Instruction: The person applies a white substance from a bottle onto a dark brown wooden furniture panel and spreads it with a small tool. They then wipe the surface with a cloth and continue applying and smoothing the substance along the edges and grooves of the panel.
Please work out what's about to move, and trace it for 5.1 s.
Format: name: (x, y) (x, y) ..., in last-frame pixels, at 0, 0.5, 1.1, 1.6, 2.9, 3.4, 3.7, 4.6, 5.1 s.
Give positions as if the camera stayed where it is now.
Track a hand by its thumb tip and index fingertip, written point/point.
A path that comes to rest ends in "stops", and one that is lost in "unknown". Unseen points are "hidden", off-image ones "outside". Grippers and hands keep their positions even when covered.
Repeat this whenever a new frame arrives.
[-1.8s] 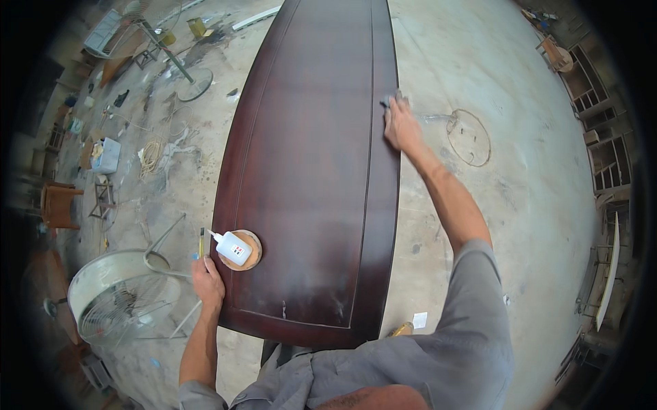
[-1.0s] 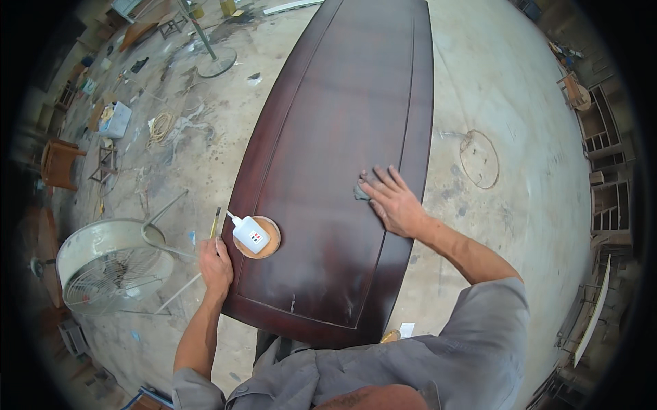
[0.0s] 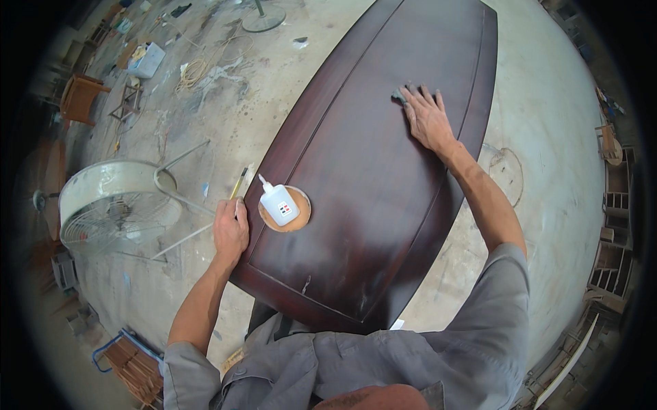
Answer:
grey steel wool pad: (399, 96) (355, 184) (351, 185) (347, 133) (337, 156) (337, 156) (337, 156) (313, 317) (274, 283)
small yellow scraper blade: (238, 184) (236, 187) (237, 187) (233, 186) (238, 176) (274, 286) (418, 305) (422, 275) (424, 277)
left hand: (238, 205)/(239, 201) (239, 206)/(238, 202) (239, 205)/(239, 201) (239, 206)/(237, 201) (241, 206)/(247, 191) (250, 297)/(250, 300) (310, 231)/(332, 223) (305, 311)/(326, 310) (261, 285)/(270, 274)
right hand: (402, 120)/(397, 99) (371, 193)/(359, 170) (366, 191)/(356, 170) (362, 148)/(352, 126) (254, 301)/(248, 285) (264, 295)/(263, 279) (403, 305)/(408, 299) (412, 279)/(424, 276) (412, 282)/(423, 279)

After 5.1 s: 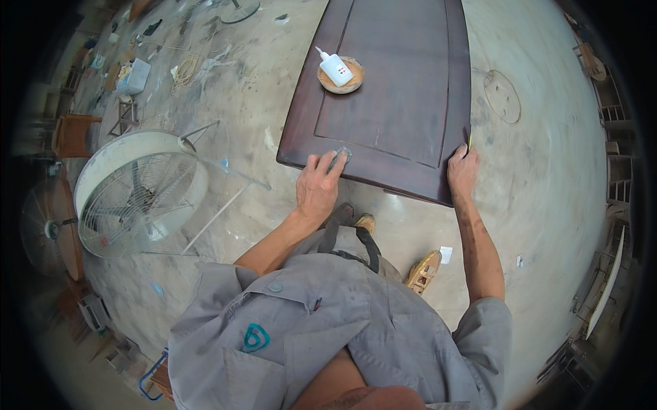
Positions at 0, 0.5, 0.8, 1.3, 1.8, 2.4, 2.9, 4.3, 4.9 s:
grey steel wool pad: (342, 156) (315, 145) (314, 147) (369, 157) (359, 140) (360, 132) (362, 139) (372, 164) (299, 121)
left hand: (325, 172)/(335, 152) (313, 166)/(322, 144) (314, 167)/(325, 145) (351, 175)/(362, 155) (351, 149)/(358, 132) (351, 142)/(356, 124) (353, 150)/(361, 134) (360, 173)/(374, 159) (290, 140)/(305, 126)

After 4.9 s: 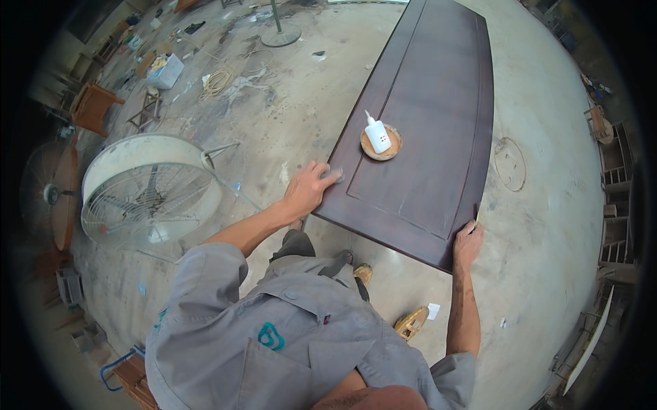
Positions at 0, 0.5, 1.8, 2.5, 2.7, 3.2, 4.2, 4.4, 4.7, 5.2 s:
grey steel wool pad: (335, 175) (351, 153) (430, 78) (430, 70) (431, 68) (429, 78) (396, 86) (408, 47) (404, 79) (329, 157)
small yellow scraper blade: (477, 216) (483, 244) (477, 259) (478, 259) (479, 259) (477, 262) (478, 263) (479, 259) (477, 260) (480, 245)
left hand: (321, 190)/(339, 180) (337, 150)/(355, 147) (424, 74)/(431, 73) (423, 72)/(430, 72) (423, 70)/(430, 70) (420, 76)/(428, 76) (386, 78)/(401, 77) (400, 54)/(410, 53) (394, 78)/(407, 77) (318, 158)/(335, 153)
right hand: (472, 223)/(477, 224) (476, 247)/(481, 252) (472, 259)/(476, 264) (472, 260)/(477, 267) (472, 261)/(477, 266) (473, 263)/(477, 269) (473, 264)/(476, 269) (475, 260)/(478, 264) (473, 259)/(477, 265) (474, 249)/(476, 254)

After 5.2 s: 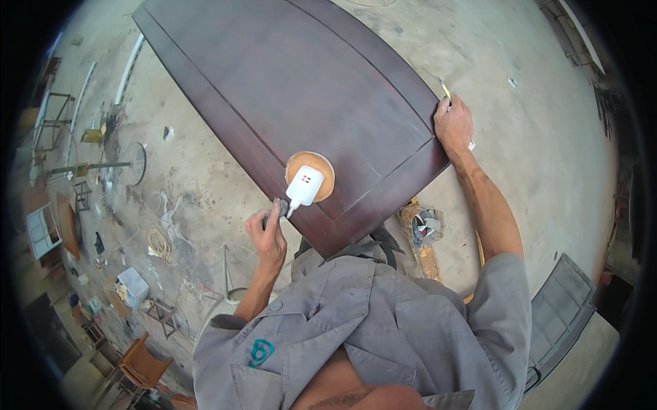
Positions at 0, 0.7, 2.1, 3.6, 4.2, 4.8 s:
grey steel wool pad: (279, 209) (286, 242) (150, 83) (194, 26) (189, 21) (214, 30)
small yellow scraper blade: (446, 90) (437, 81) outside (361, 11) (358, 10) (354, 11)
left hand: (275, 220)/(278, 204) (289, 249)/(281, 238) (150, 89)/(151, 78) (192, 35)/(196, 24) (187, 29)/(192, 19) (207, 39)/(213, 28)
right hand: (446, 101)/(451, 99) (439, 91)/(446, 85) outside (349, 3)/(360, 7) stops

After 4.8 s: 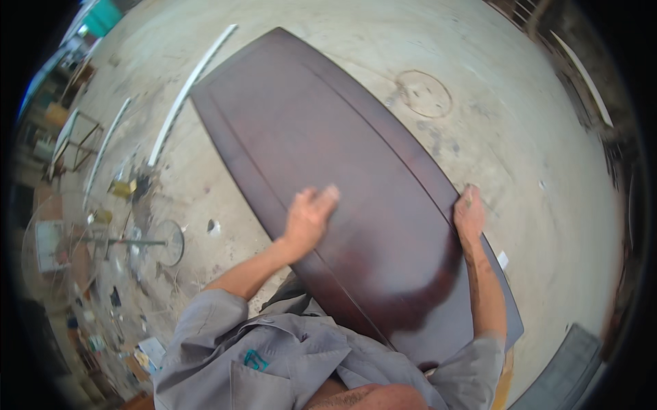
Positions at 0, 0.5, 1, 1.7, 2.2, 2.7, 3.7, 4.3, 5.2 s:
grey steel wool pad: (334, 194) (350, 153) (373, 169) (356, 119) (349, 88) (327, 92) (273, 71) (288, 126) (276, 140)
small yellow scraper blade: (471, 199) (467, 197) (466, 196) (469, 197) (474, 204) (488, 218) (493, 224) stops
left hand: (323, 203)/(332, 189) (347, 172)/(358, 160) (367, 184)/(374, 172) (362, 144)/(368, 132) (358, 108)/(364, 98) (325, 110)/(332, 96) (276, 82)/(279, 75) (278, 135)/(285, 121) (269, 153)/(275, 138)
right hand: (468, 191)/(470, 191) (466, 189)/(467, 191) (465, 187)/(466, 189) (467, 187)/(470, 187) (472, 195)/(474, 192) (485, 207)/(486, 202) (489, 213)/(490, 208) (490, 210)/(491, 206) (490, 207)/(491, 205)

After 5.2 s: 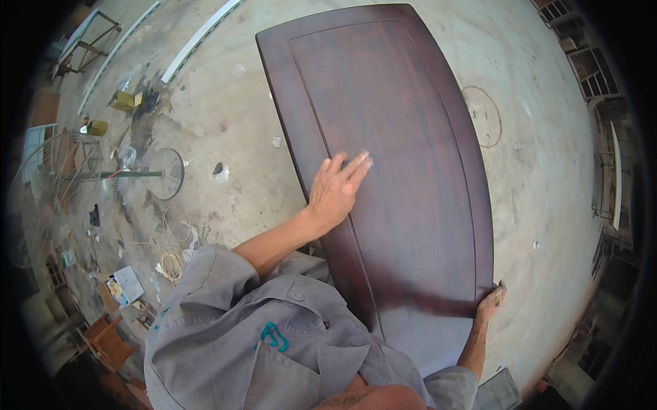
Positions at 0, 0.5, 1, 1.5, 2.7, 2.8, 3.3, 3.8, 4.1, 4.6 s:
grey steel wool pad: (366, 161) (374, 176) (353, 148) (330, 122) (228, 182) (211, 160) (303, 99) (288, 79) (278, 60) (342, 106)
small yellow scraper blade: (500, 297) (501, 296) (501, 294) (507, 287) (212, 160) (200, 152) (194, 114) (182, 100) (237, 44) (277, 35)
left hand: (354, 172)/(366, 157) (356, 187)/(370, 170) (331, 159)/(350, 143) (312, 139)/(330, 125) (225, 176)/(236, 170) (209, 154)/(222, 146) (204, 113)/(214, 109) (192, 92)/(200, 91) (246, 38)/(254, 43) (284, 39)/(287, 48)
right hand: (502, 286)/(502, 280) (503, 287)/(503, 280) (502, 286)/(502, 280) (507, 280)/(507, 274) (218, 187)/(234, 157) (207, 178)/(222, 147) (308, 119)/(305, 93) (282, 96)/(288, 70) (279, 86)/(279, 60) (311, 112)/(343, 95)

